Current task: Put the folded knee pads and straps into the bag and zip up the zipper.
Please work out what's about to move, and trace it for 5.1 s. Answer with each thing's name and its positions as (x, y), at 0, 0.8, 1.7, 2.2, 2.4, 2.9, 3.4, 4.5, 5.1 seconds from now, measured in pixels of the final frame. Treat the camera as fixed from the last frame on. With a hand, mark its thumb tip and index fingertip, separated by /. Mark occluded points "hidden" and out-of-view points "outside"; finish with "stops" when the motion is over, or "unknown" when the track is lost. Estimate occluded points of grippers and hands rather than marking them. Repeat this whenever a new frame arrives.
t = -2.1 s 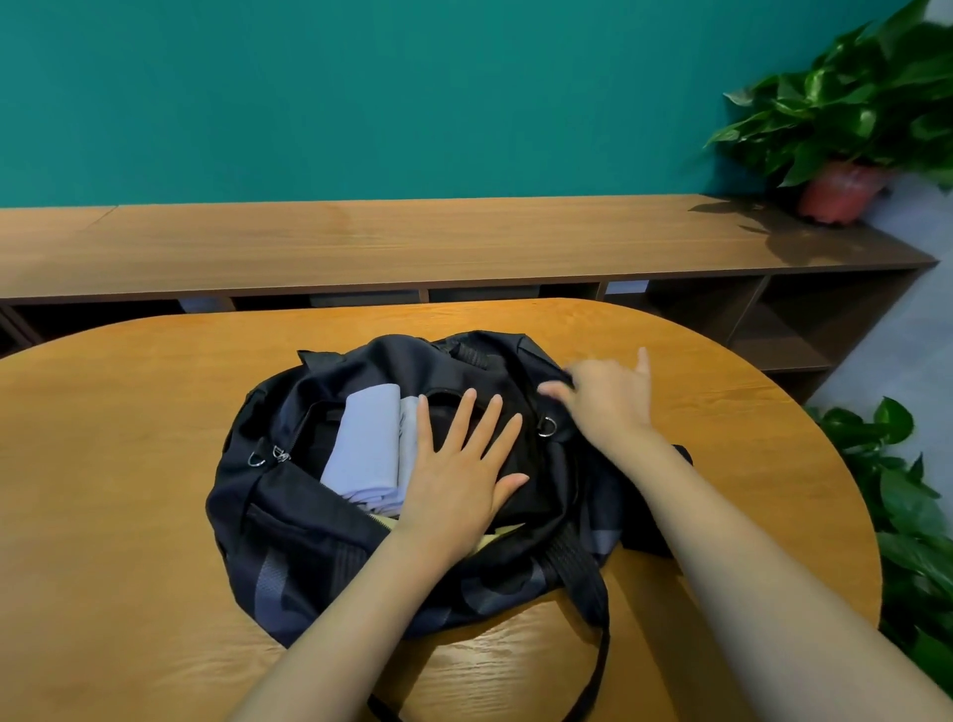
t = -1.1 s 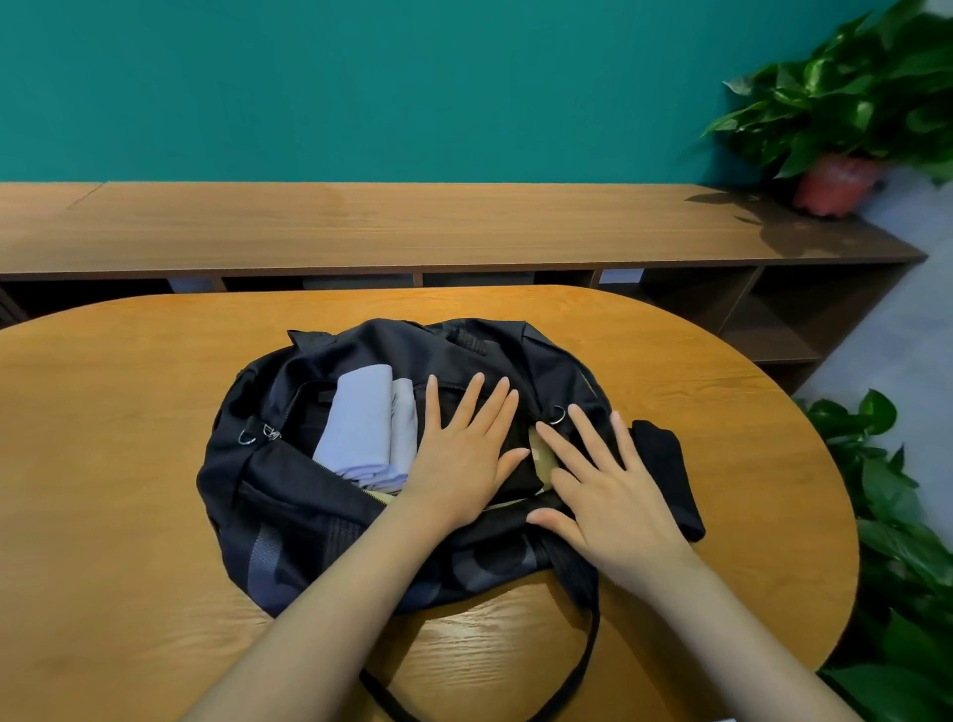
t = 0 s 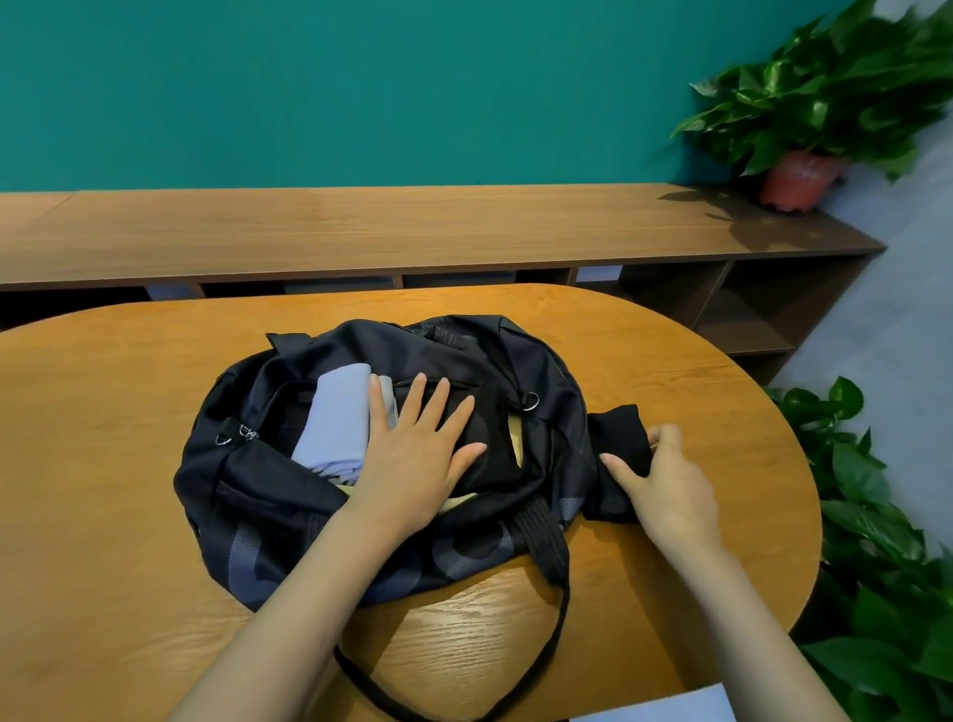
black duffel bag: (387, 464) (387, 464) (387, 464) (393, 456) (394, 453) (412, 461) (406, 461) (392, 446) (388, 451)
folded black knee pad: (616, 459) (475, 448) (492, 422) (484, 419) (488, 419) (469, 405) stops
left hand: (473, 442)/(454, 416) (474, 387)/(469, 342) (503, 435)/(473, 390) (491, 443)/(461, 405) (489, 436)/(461, 403) (292, 358)/(288, 362) (293, 393)/(291, 372) (453, 429)/(467, 378) (346, 457)/(330, 461)
right hand: (607, 449)/(644, 442) (487, 393)/(499, 377) (544, 383)/(544, 369) (452, 324)/(477, 329) (462, 312)/(484, 323) (315, 447)/(317, 399) (382, 415)/(384, 383) (483, 354)/(490, 323) (452, 453)/(454, 428)

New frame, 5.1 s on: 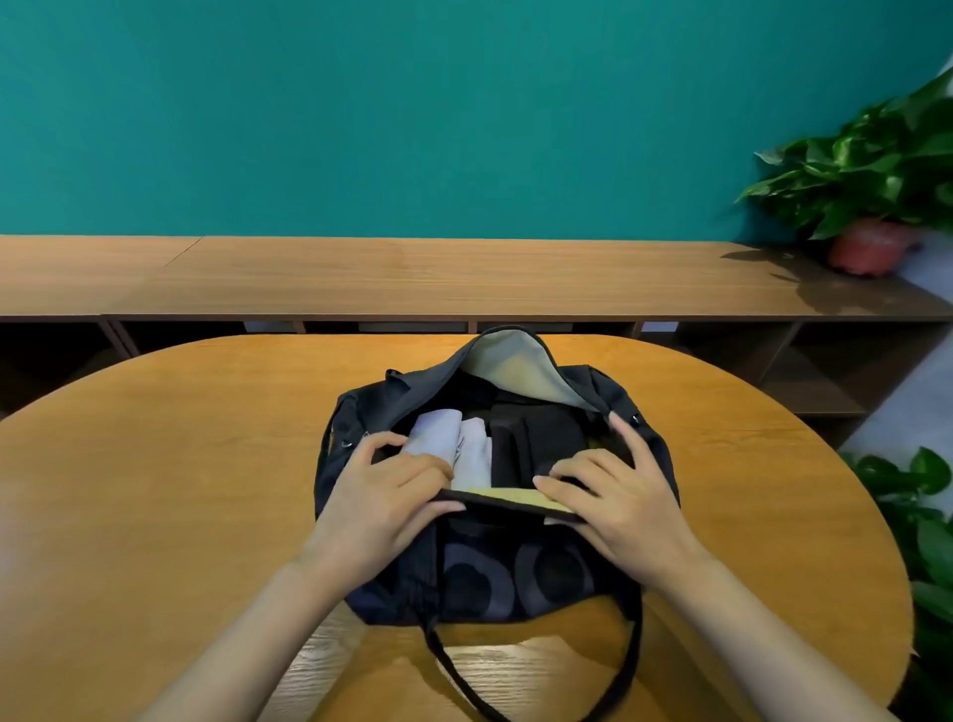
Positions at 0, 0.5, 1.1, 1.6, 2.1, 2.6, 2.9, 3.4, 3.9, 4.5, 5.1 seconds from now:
left hand: (460, 490)/(439, 492) (407, 492)/(386, 494) (341, 464)/(337, 438) (334, 455)/(333, 458) (328, 460)/(331, 453) (329, 460)/(330, 455) (340, 452)/(339, 458) (343, 428)/(343, 427) (340, 430)/(339, 424) (322, 444)/(331, 433) (437, 436)/(419, 442)
right hand: (547, 495)/(545, 472) (561, 494)/(558, 482) (436, 446)/(444, 441) (341, 446)/(350, 437) (337, 442)/(324, 403) (343, 443)/(343, 432) (359, 446)/(372, 446) (359, 429)/(374, 439) (346, 432)/(370, 433) (486, 433)/(483, 430) (490, 419)/(516, 424)

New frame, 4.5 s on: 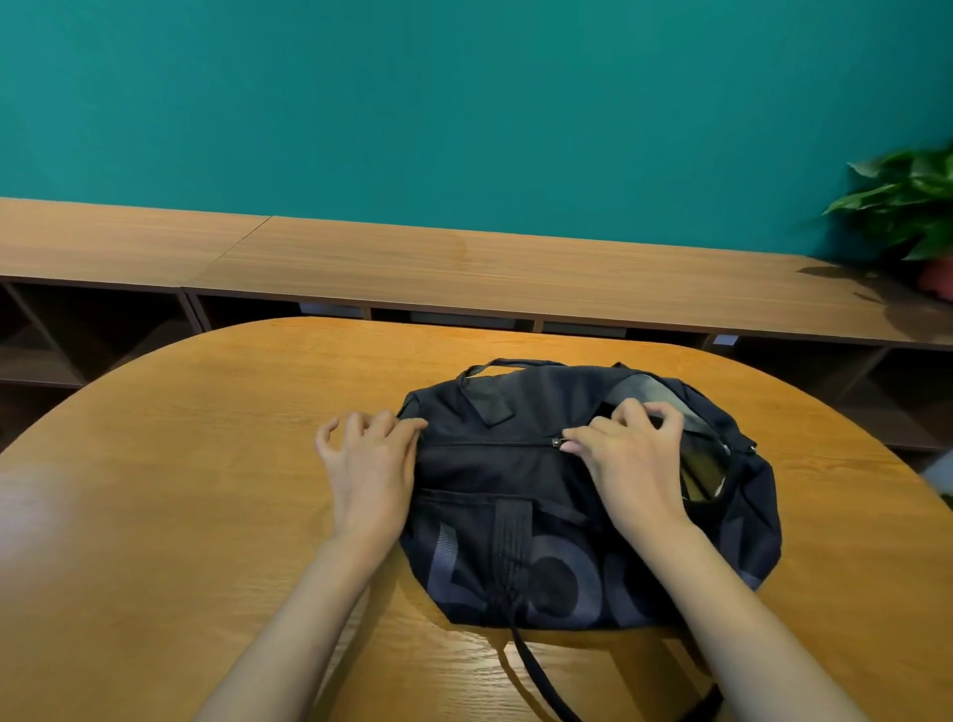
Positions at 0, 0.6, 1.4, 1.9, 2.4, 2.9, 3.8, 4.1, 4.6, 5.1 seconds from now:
black duffel bag: (587, 499) (576, 495) (568, 496) (568, 498) (560, 471) (549, 451) (552, 444) (550, 425) (555, 307) (551, 178)
left hand: (409, 435)/(419, 424) (525, 437)/(505, 441) (510, 432)/(495, 438) (511, 434)/(494, 435) (472, 375)/(456, 388) (453, 385)/(434, 392) (439, 367)/(422, 373) (445, 338)/(435, 344) (471, 211)/(470, 208) (466, 120)/(464, 111)
right hand: (573, 439)/(572, 436) (580, 425)/(607, 433) (720, 434)/(726, 444) (726, 432)/(734, 418) (672, 389)/(679, 402) (650, 400)/(656, 398) (658, 397)/(669, 381) (653, 373)/(663, 360) (643, 247)/(645, 235) (637, 142)/(633, 123)

